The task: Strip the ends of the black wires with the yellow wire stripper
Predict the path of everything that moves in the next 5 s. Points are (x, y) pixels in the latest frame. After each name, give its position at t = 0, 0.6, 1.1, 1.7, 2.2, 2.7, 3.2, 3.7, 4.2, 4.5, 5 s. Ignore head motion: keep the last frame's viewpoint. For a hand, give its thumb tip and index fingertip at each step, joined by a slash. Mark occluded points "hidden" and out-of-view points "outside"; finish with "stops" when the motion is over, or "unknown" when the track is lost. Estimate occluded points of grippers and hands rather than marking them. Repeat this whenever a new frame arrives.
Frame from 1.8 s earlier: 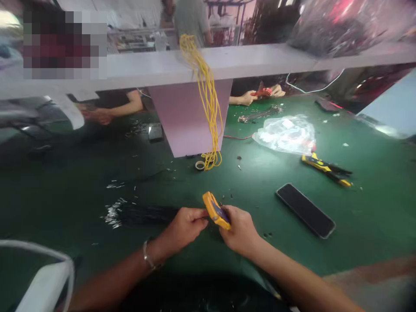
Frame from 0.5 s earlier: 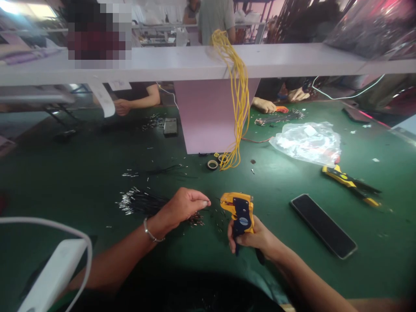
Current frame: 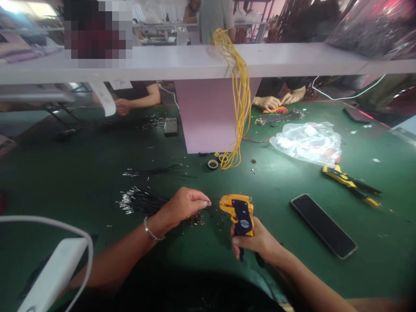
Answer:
yellow and navy wire stripper: (242, 218) (241, 216) (224, 232) (226, 251) (232, 229) (235, 226) (226, 217) (227, 220) (228, 221) stops
short black wire: (209, 202) (199, 199) (193, 194) (202, 205) (200, 200) (199, 200) (189, 196) (190, 194) (187, 195) (188, 196) (188, 198)
left hand: (208, 204)/(211, 205) (201, 200)/(195, 207) (201, 184)/(196, 196) (210, 199)/(202, 211) (207, 193)/(201, 204) (206, 192)/(201, 204) (198, 184)/(195, 196) (197, 183)/(195, 194) (195, 183)/(194, 193) (196, 185)/(195, 194) (200, 188)/(196, 197)
right hand: (230, 241)/(234, 240) (229, 235)/(237, 244) (219, 255)/(233, 269) (242, 251)/(240, 254) (220, 251)/(228, 257) (225, 252)/(235, 259) (220, 241)/(226, 245) (218, 250)/(218, 245) (220, 252)/(218, 247) (218, 255)/(217, 249) (216, 252)/(221, 251)

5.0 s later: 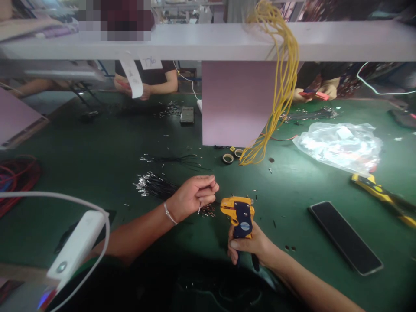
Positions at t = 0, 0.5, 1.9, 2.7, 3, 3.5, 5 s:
yellow and navy wire stripper: (242, 219) (242, 222) (238, 221) (233, 232) (242, 214) (248, 208) (234, 194)
short black wire: (205, 188) (205, 190) (203, 192) (202, 191) (201, 190) (199, 183) (214, 190)
left hand: (217, 180)/(213, 188) (216, 178)/(212, 187) (213, 181)/(209, 192) (213, 180)/(208, 191) (212, 180)/(209, 190) (210, 172)/(208, 180) (216, 179)/(215, 188)
right hand: (229, 244)/(233, 244) (226, 241)/(233, 244) (236, 228)/(241, 236) (235, 233)/(238, 241) (231, 228)/(239, 239) (231, 224)/(233, 223) (227, 211)/(226, 209)

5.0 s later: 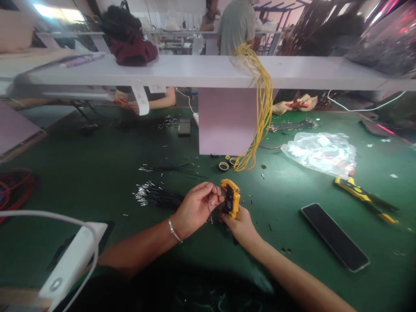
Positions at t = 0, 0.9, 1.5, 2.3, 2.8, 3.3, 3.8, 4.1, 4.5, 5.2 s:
yellow and navy wire stripper: (230, 199) (235, 200) (273, 212) (240, 207) (298, 216) (262, 216) (244, 208) (239, 207) (241, 210) (246, 209)
short black wire: (211, 194) (210, 189) (211, 185) (207, 184) (217, 187) (219, 195) (216, 190) (221, 196) (223, 199) (222, 201)
left hand: (213, 185)/(213, 192) (212, 185)/(212, 191) (214, 183)/(216, 184) (211, 180)/(210, 184) (218, 186)/(217, 190) (221, 197)/(222, 198) (215, 196)/(222, 190) (215, 205)/(228, 196) (215, 207)/(228, 200) (216, 213)/(229, 202)
right hand: (225, 216)/(223, 214) (226, 208)/(233, 215) (259, 231)/(256, 226) (229, 223)/(226, 218) (270, 220)/(266, 211) (245, 227)/(245, 222) (231, 226)/(227, 219) (227, 227)/(224, 221) (227, 231)/(224, 222) (235, 231)/(231, 224)

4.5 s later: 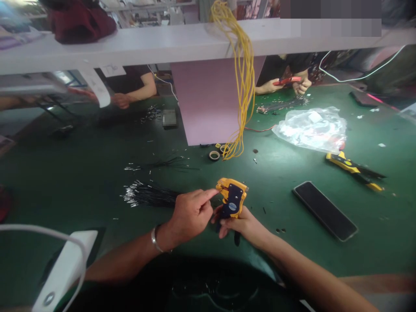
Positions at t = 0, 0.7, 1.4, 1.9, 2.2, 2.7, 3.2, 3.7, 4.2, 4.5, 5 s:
yellow and navy wire stripper: (233, 200) (238, 198) (241, 198) (242, 196) (241, 198) stops
left hand: (205, 201)/(218, 192) (207, 207)/(221, 194) (200, 202)/(218, 193) (196, 201)/(217, 190) (195, 200)/(216, 190) (196, 201)/(217, 191) (197, 199)/(216, 191) (208, 188)/(209, 192) (208, 189)/(210, 195) stops
right hand: (220, 223)/(216, 215) (229, 222)/(224, 215) (233, 224)/(224, 215) (236, 224)/(227, 216) (235, 225)/(228, 221) (231, 221)/(233, 225) (229, 216)/(237, 220) (228, 220)/(228, 221) (227, 219)/(229, 221) (227, 219)/(232, 222) (228, 216)/(238, 227)

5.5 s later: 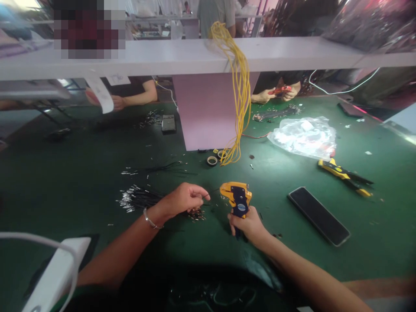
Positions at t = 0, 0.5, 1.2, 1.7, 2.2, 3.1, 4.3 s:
yellow and navy wire stripper: (239, 202) (234, 207) (228, 222) (226, 217) (225, 213) (228, 207) (241, 221)
short black wire: (202, 197) (189, 185) (188, 193) (184, 192) (186, 187) (189, 186) (200, 192)
left hand: (202, 203)/(209, 201) (197, 182)/(199, 189) (196, 184)/(200, 191) (193, 182)/(197, 189) (192, 177)/(195, 182) (196, 175)/(197, 182) (205, 186)/(212, 192)
right hand: (227, 217)/(236, 229) (229, 227)/(231, 231) (221, 231)/(230, 238) (218, 227)/(226, 235) (219, 224)/(226, 232) (223, 224)/(227, 232) (230, 245)/(233, 248)

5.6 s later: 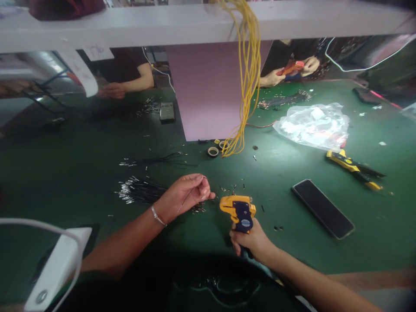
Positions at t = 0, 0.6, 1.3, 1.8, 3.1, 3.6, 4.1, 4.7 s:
yellow and navy wire stripper: (242, 216) (231, 228) (235, 234) (236, 229) (239, 199) (242, 190) (242, 203) (240, 209)
short black wire: (200, 182) (198, 191) (202, 189) (198, 184) (194, 180) (196, 179) (195, 181) (194, 184)
left hand: (205, 178)/(206, 188) (208, 185)/(201, 197) (209, 184)/(209, 196) (203, 178)/(205, 187) (198, 171)/(201, 174) (199, 172)/(202, 174) (200, 174)/(205, 175) (202, 176)/(208, 178)
right hand: (231, 234)/(237, 242) (237, 236)/(245, 240) (244, 218)/(241, 222) (244, 218)/(237, 213) (226, 217)/(223, 211) (228, 206)/(225, 201) (233, 227)/(227, 218) (234, 235)/(227, 226)

